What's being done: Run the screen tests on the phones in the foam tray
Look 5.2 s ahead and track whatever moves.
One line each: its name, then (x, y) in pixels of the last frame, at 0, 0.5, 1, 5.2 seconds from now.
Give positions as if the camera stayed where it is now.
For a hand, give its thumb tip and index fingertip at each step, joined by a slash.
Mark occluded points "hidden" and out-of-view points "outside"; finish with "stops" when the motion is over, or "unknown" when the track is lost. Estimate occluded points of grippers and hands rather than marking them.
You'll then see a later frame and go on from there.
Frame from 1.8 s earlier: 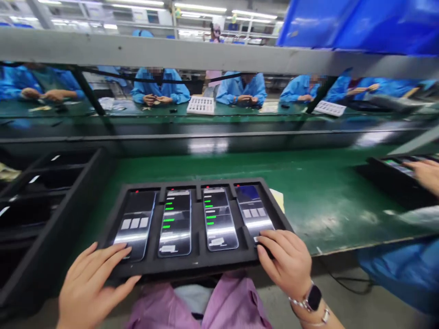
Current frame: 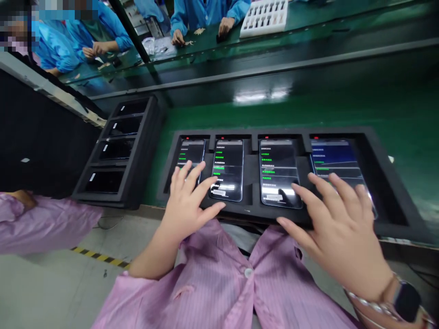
left hand: (219, 201)/(213, 180) (195, 190)/(178, 168) (183, 191)/(179, 179) (176, 196)/(172, 184)

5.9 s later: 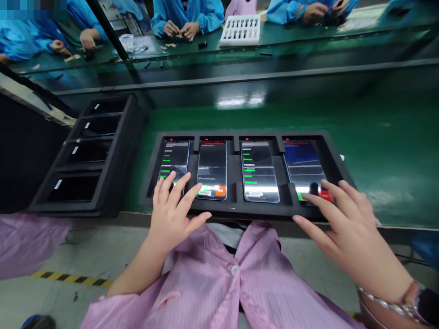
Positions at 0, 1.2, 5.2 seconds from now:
smartphone with light blue back: (174, 167) (174, 167) (66, 201)
left hand: (207, 209)/(199, 186) (209, 186)/(202, 169) (10, 197)/outside
right hand: (302, 218)/(306, 197) (256, 196)/(260, 173) (272, 170)/(270, 146)

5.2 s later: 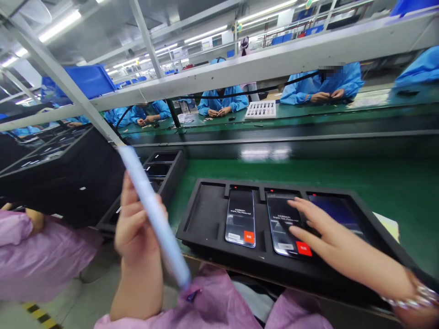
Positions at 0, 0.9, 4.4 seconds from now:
smartphone with light blue back: (155, 218) (210, 210) (210, 210)
smartphone with test screen: (287, 224) (271, 219) (285, 225)
left hand: (144, 208)/(136, 172) (244, 190)/(239, 187) (233, 250)/(231, 229)
right hand: (297, 223)/(293, 200) (257, 205)/(266, 202) (307, 273)/(307, 237)

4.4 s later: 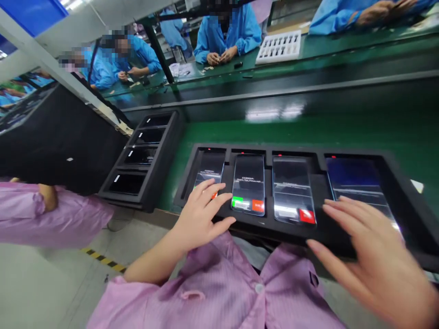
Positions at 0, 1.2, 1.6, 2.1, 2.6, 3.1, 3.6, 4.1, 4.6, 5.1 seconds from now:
left hand: (233, 217)/(231, 197) (195, 205)/(186, 185) (194, 206)/(187, 187) (192, 212)/(184, 194) (190, 213)/(182, 197) stops
right hand: (313, 240)/(322, 205) (341, 248)/(401, 216) (366, 243)/(403, 218) (360, 237)/(384, 226) (362, 239)/(381, 222) (367, 241)/(376, 225) (367, 242)/(376, 227) (366, 241)/(374, 221) (365, 240)/(375, 225) (358, 243)/(405, 223)

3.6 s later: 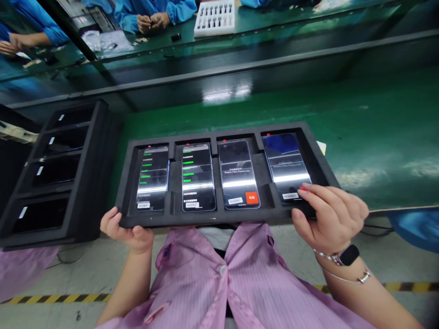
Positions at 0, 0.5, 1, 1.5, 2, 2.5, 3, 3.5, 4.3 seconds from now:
left hand: (137, 228)/(123, 212) (138, 228)/(121, 213) (137, 228)/(122, 213) (138, 227)/(124, 213) (140, 226)/(124, 212) (142, 227)/(126, 212) (141, 226)/(126, 212) (164, 217)/(151, 203) (177, 211)/(165, 183)
right hand: (294, 205)/(298, 191) (293, 204)/(297, 187) (293, 204)/(297, 190) (288, 209)/(314, 186) (274, 208)/(282, 177) (226, 207)/(231, 173) (228, 216)/(231, 175) (247, 210)/(244, 184) (268, 210)/(278, 172)

